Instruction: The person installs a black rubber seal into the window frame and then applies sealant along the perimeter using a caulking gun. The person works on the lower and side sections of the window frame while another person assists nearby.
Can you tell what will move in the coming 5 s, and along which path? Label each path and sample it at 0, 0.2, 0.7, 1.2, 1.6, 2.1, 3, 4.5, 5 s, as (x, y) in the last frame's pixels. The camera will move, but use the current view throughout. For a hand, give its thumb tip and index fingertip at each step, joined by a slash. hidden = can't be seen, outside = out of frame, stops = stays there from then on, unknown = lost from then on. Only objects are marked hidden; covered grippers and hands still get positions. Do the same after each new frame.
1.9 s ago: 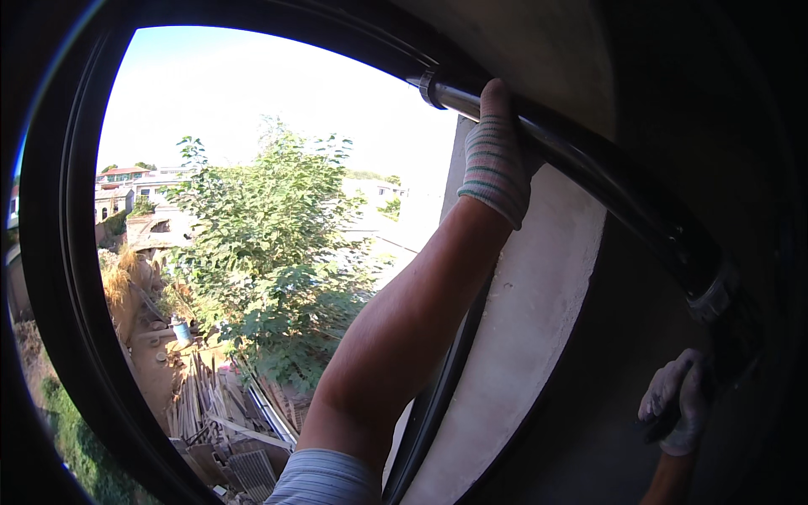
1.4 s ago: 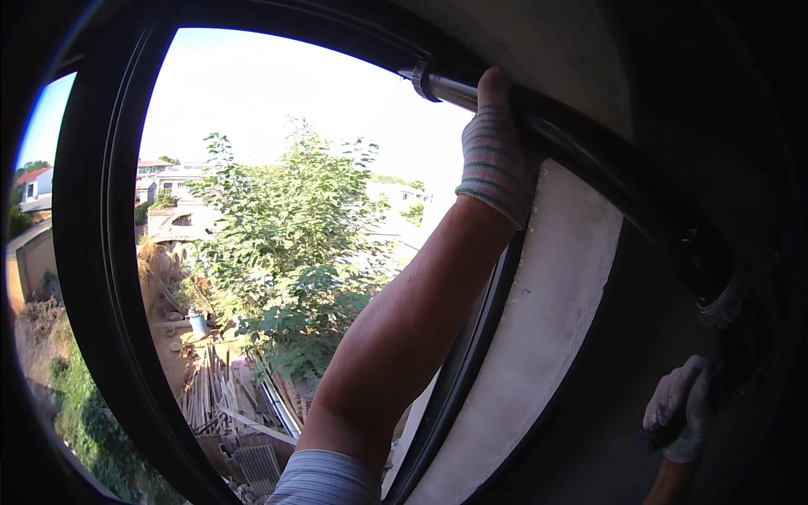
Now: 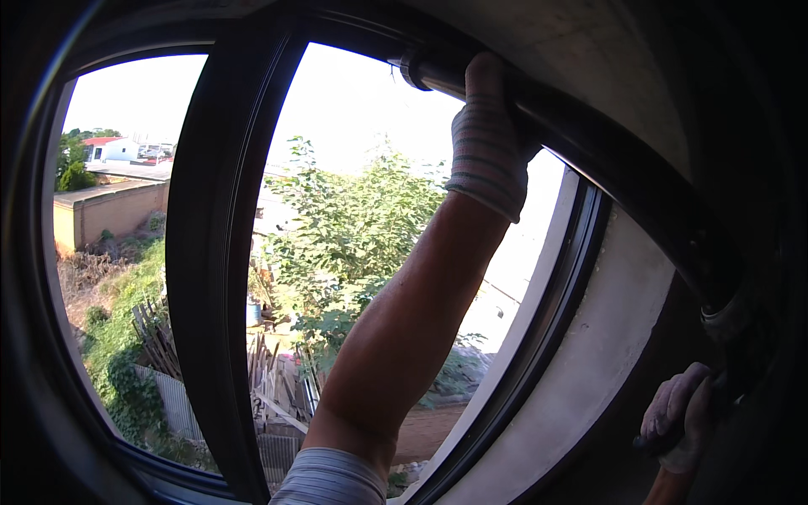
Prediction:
black caulking gun: (612, 154) (594, 139) (593, 131) (571, 121) (556, 122) (556, 132) (515, 224) (581, 400) (582, 442)
left hand: (485, 55)/(510, 63) (452, 31)/(485, 46) (429, 15)/(455, 15) (395, 14)/(429, 19) (378, 7)/(401, 9) (393, 14)/(411, 17) (385, 99)/(409, 111) (594, 364)/(587, 374) (607, 419)/(591, 418)
right hand: (706, 377)/(676, 409) (700, 370)/(671, 403) (691, 358)/(665, 393) (679, 345)/(652, 381) (668, 333)/(628, 328) (696, 351)/(668, 328) (640, 398)/(599, 380) outside outside

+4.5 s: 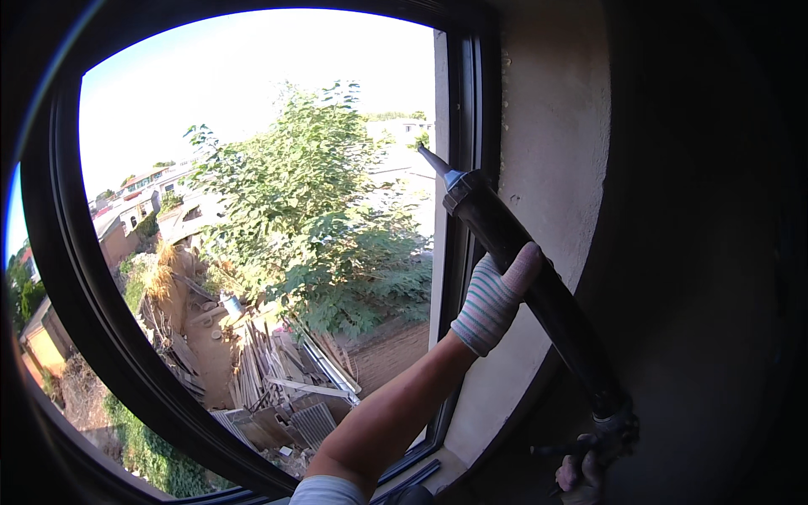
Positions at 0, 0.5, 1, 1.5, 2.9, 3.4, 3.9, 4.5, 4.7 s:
black caulking gun: (540, 290) (564, 332) (567, 362) (593, 287) (613, 121) (614, 117) (612, 112) (611, 119) (613, 126)
left hand: (535, 248)/(536, 258) (579, 309)/(562, 308) (575, 350)/(565, 338) (587, 244)/(577, 250) (529, 46)/(547, 65) (525, 42)/(545, 60) (519, 39)/(543, 57) (525, 43)/(543, 55) (523, 55)/(546, 74)
right hand: (593, 453)/(579, 435) (596, 474)/(583, 462) (588, 476)/(572, 476) (617, 460)/(621, 435) (687, 286)/(675, 259) (689, 282)/(678, 254) (695, 272)/(675, 252) (696, 278)/(675, 278) (693, 288)/(672, 287)

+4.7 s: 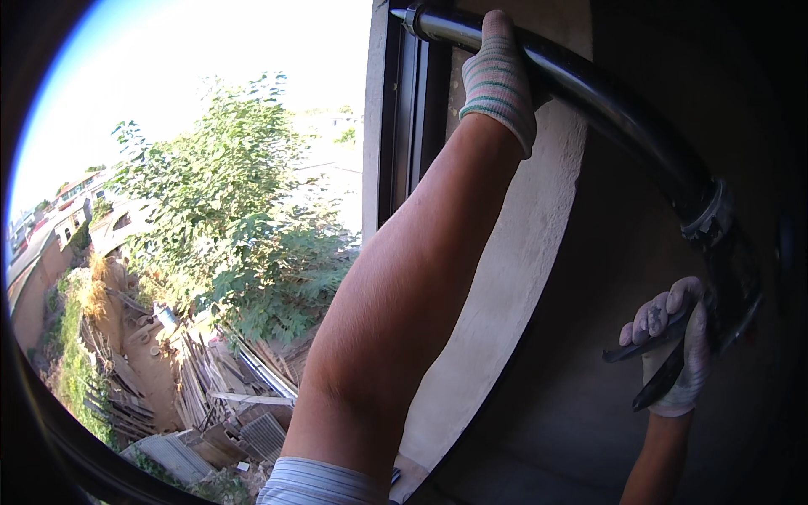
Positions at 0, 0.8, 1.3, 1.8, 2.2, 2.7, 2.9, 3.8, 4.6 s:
black caulking gun: (611, 107) (578, 193) (562, 236) (535, 290) (524, 320) (501, 372) (500, 389) (485, 441) (483, 446)
left hand: (490, 16)/(510, 46) (495, 92)/(502, 118) (494, 147)/(498, 169) (488, 217)/(498, 233) (489, 254)/(499, 271) (475, 323)/(485, 333) (475, 344)/(485, 352) (462, 408)/(473, 413) (457, 412)/(468, 417)
right hand: (705, 308)/(676, 305) (649, 384)/(631, 379) (622, 407)/(608, 404) (592, 439)/(581, 439) (583, 450)/(572, 452) (558, 485)/(547, 487) (554, 493)/(543, 495) outside outside

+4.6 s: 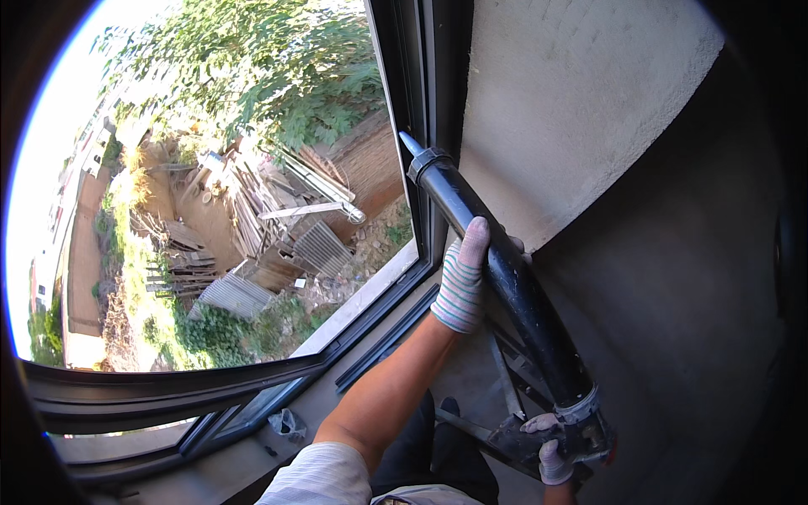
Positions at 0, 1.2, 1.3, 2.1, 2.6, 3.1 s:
black caulking gun: (518, 290) (498, 323) (493, 322) (426, 373) (345, 435) (341, 416)
left hand: (481, 220)/(503, 233) (464, 272)/(482, 284) (471, 289)/(476, 293) (419, 481)/(393, 424) outside/(299, 477) (285, 486)/(296, 454)
right hand: (545, 444)/(543, 428) (601, 453)/(572, 451) (595, 438)/(568, 443) (565, 380)/(539, 407) (552, 396)/(525, 405) (566, 410)/(546, 424)

